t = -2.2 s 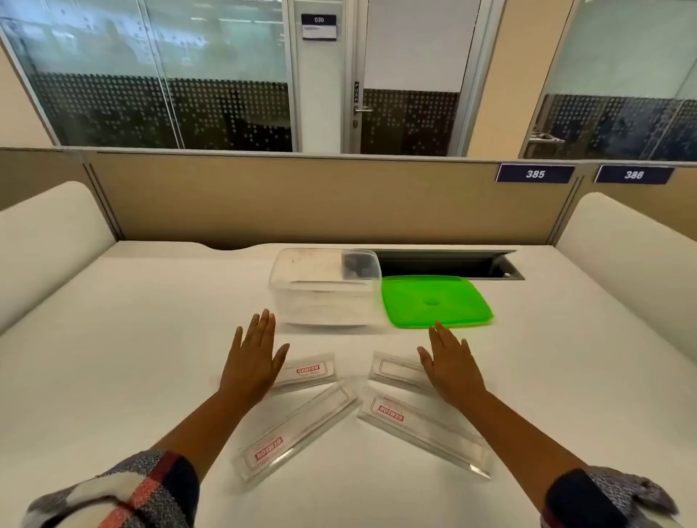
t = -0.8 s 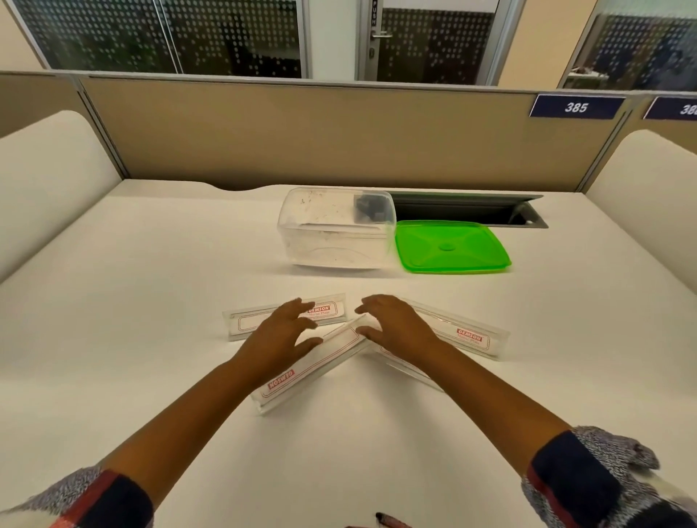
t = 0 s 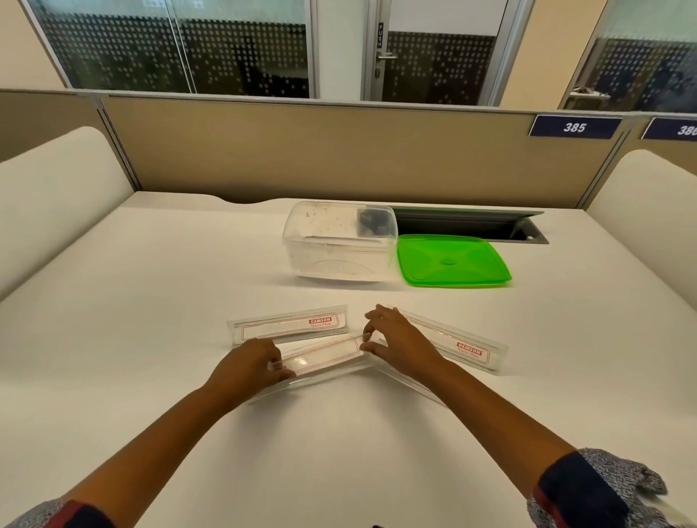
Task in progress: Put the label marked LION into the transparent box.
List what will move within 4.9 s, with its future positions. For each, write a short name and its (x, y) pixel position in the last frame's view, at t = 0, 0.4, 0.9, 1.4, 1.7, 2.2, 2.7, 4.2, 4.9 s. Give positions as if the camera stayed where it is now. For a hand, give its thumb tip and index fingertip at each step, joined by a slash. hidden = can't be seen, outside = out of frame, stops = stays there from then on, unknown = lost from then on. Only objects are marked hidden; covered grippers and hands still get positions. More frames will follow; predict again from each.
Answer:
clear name plate marked LION: (309, 360) (322, 326) (332, 283) (333, 230) (336, 217) (353, 230) (360, 239) stops
left hand: (294, 370)/(277, 367) (284, 342)/(273, 350) (284, 267)/(279, 265) (278, 198)/(274, 208) (288, 202)/(283, 197) (304, 218)/(306, 209) (323, 232)/(317, 222) (340, 227)/(325, 242) (353, 207)/(349, 211)
right hand: (360, 344)/(364, 337) (375, 320)/(376, 313) (388, 270)/(394, 258) (386, 230)/(386, 220) (381, 218)/(380, 214) (398, 221)/(395, 219) (404, 237)/(402, 234) (373, 228)/(391, 243) (384, 199)/(380, 208)

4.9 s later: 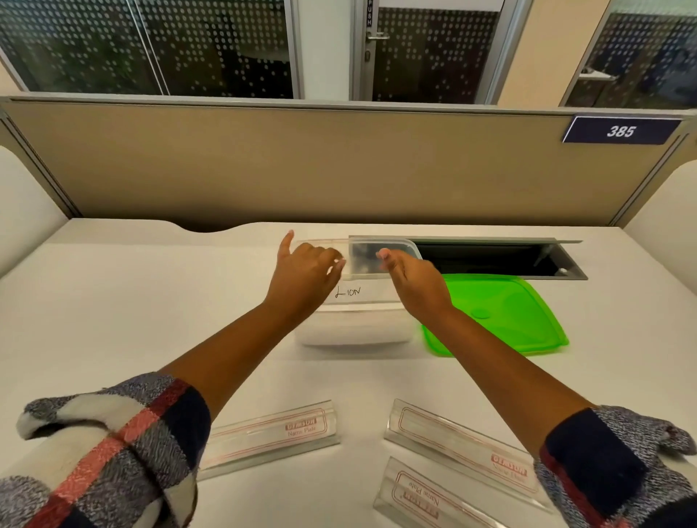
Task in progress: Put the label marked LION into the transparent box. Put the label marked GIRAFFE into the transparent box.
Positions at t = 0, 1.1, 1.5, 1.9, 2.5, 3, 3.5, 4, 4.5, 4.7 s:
clear name plate marked GIRAFFE: (441, 505) (441, 505) (453, 506) (457, 509) (419, 428) (398, 405) (378, 321) (357, 283) (358, 298) (356, 301)
left hand: (342, 264)/(336, 266) (369, 494)/(363, 473) (375, 501)/(371, 485) (370, 500)/(364, 502) (319, 434)/(326, 441) (300, 400)/(309, 387) (278, 323)/(291, 306) (285, 285)/(279, 262) (286, 294)/(287, 282) (295, 297)/(292, 289)
right hand: (383, 251)/(379, 258) outside (532, 527)/outside (537, 514)/outside (512, 475)/(525, 440) (499, 422)/(503, 399) (468, 314)/(472, 305) (438, 269)/(428, 272) (424, 271)/(422, 285) (407, 270)/(421, 287)

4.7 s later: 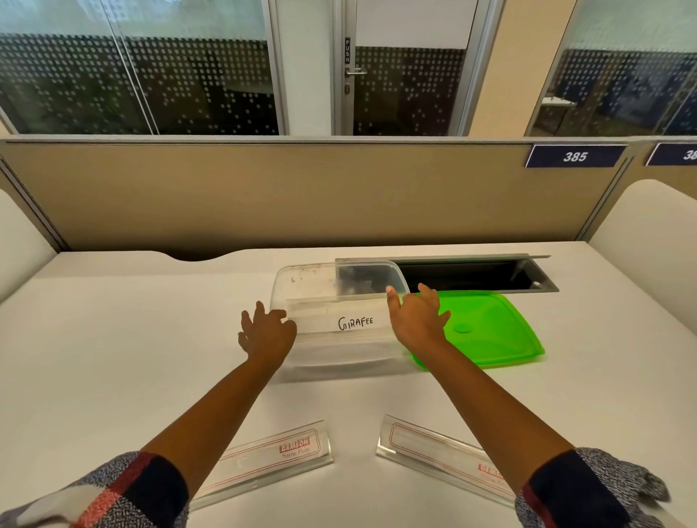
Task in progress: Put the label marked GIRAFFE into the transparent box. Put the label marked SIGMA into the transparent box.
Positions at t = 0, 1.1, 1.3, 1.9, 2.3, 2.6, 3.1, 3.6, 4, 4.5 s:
clear name plate marked GIRAFFE: (344, 320) (344, 342) stops
clear name plate marked SIGMA: (259, 463) (259, 463) (259, 463) (259, 463) (259, 463) (259, 463) (265, 473) (285, 447) (301, 417) (324, 354)
left hand: (286, 319)/(283, 311) (315, 409)/(314, 385) (313, 456)/(312, 427) (214, 521)/(176, 478) (199, 521)/(156, 490) (194, 525)/(161, 490) outside/(172, 487) (186, 471)/(185, 427) (203, 436)/(202, 401) (239, 364)/(239, 343)
right hand: (391, 289)/(404, 304) (383, 383)/(377, 371) (361, 430)/(354, 411) (341, 504)/(346, 450) (334, 492)/(343, 440) (333, 493)/(340, 443) (347, 483)/(348, 451) (374, 425)/(365, 407) (389, 402)/(382, 386) (405, 346)/(404, 324)

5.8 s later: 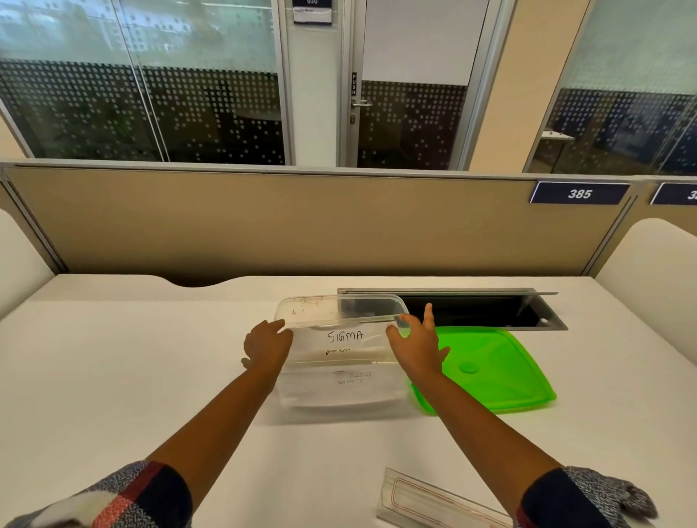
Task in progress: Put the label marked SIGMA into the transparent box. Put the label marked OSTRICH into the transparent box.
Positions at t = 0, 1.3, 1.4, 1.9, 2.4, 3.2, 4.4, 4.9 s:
clear name plate marked SIGMA: (342, 335) (341, 349) stops
clear name plate marked OSTRICH: (449, 507) (449, 507) (449, 507) (449, 507) (449, 507) (449, 507) (421, 512) (361, 499)
left hand: (285, 332)/(280, 323) (293, 372)/(279, 344) (297, 388)/(284, 355) (302, 504)/(295, 457) outside/(299, 503) outside/(295, 506) outside/(300, 509) (293, 523)/outside
right hand: (389, 325)/(394, 319) (396, 351)/(407, 324) (399, 363)/(409, 331) outside/(366, 503) outside outside outside/(375, 525) outside/(379, 491)

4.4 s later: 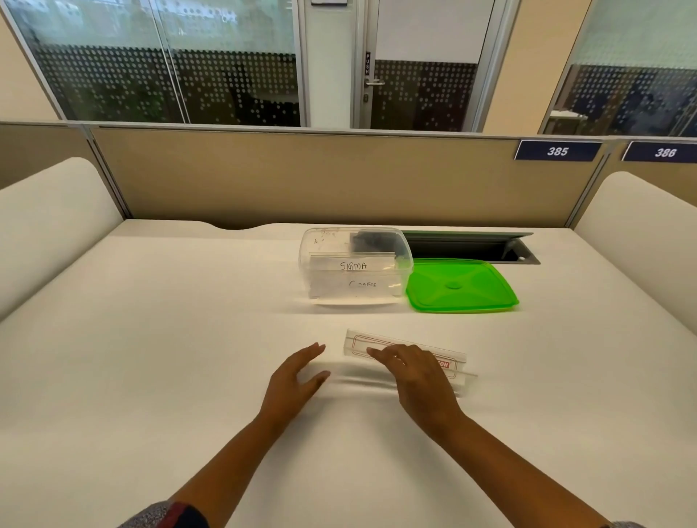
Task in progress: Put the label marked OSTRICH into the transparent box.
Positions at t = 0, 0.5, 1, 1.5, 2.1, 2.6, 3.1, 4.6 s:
clear name plate marked OSTRICH: (406, 355) (364, 338) (345, 304) (347, 263) (355, 233) (353, 249) (355, 256) (353, 284)
left hand: (326, 373)/(323, 345) (319, 345)/(321, 345) (294, 301)/(298, 309) (289, 258)/(290, 263) (296, 229)/(304, 228) (300, 239)/(314, 247) (327, 250)/(305, 241) (318, 257)/(307, 250)
right hand: (405, 377)/(373, 348) (387, 351)/(375, 320) (405, 316)/(414, 284) (406, 274)/(419, 257) (414, 244)/(412, 229) (391, 253)/(404, 236) (385, 252)/(401, 244) (383, 259)/(394, 252)

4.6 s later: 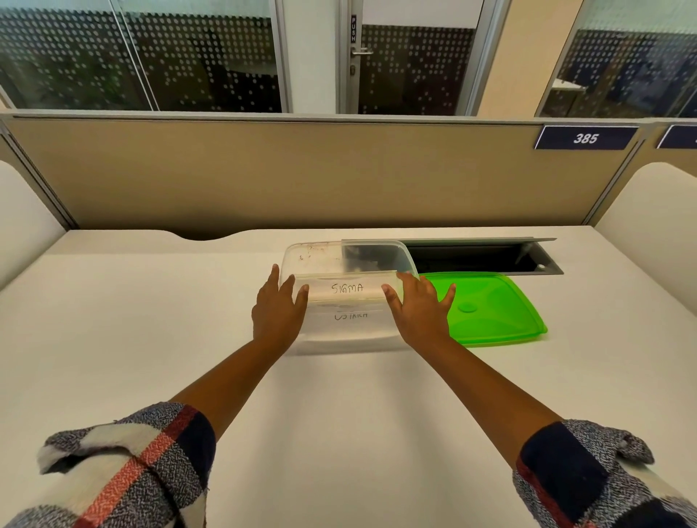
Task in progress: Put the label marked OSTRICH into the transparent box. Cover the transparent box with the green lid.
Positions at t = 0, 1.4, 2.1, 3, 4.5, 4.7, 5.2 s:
green plastic lid: (474, 309) (474, 309) (478, 316) (456, 405) (359, 341) (369, 315) (360, 271)
left hand: (304, 287)/(291, 275) (308, 410)/(291, 373) (310, 430)/(294, 379) (370, 468)/(365, 407) (274, 297)/(276, 290) (281, 268)/(282, 263) (294, 253)/(285, 236)
right hand: (387, 286)/(399, 274) (425, 393)/(432, 361) (453, 359)/(456, 349) (424, 496)/(420, 474) (436, 300)/(437, 289) (432, 264)/(432, 267) (408, 235)/(417, 261)

